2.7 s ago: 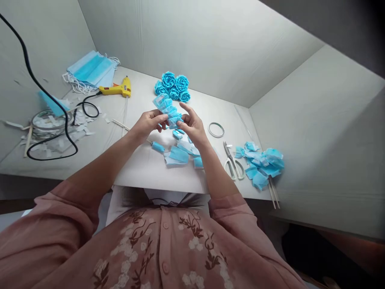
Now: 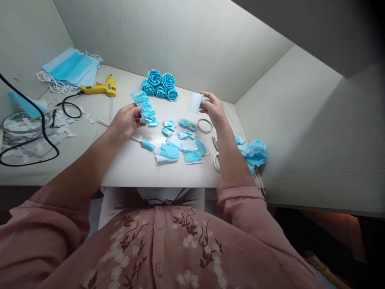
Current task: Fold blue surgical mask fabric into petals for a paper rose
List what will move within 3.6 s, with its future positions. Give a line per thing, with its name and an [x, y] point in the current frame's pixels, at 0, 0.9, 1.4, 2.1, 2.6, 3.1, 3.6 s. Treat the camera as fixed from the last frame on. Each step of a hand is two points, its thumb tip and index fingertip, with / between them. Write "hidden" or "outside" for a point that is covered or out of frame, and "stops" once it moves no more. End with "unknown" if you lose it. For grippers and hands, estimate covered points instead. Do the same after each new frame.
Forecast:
blue and white mask fabric piece: [196, 103] [196, 100] [200, 91] [192, 87] [189, 103] [180, 117] [180, 117]
right hand: [201, 105]/[197, 96] [205, 94]/[201, 86] [210, 80]/[201, 81] [197, 84]/[192, 84] [191, 92]/[194, 86] [193, 93]/[194, 85] [202, 136]/[201, 125]

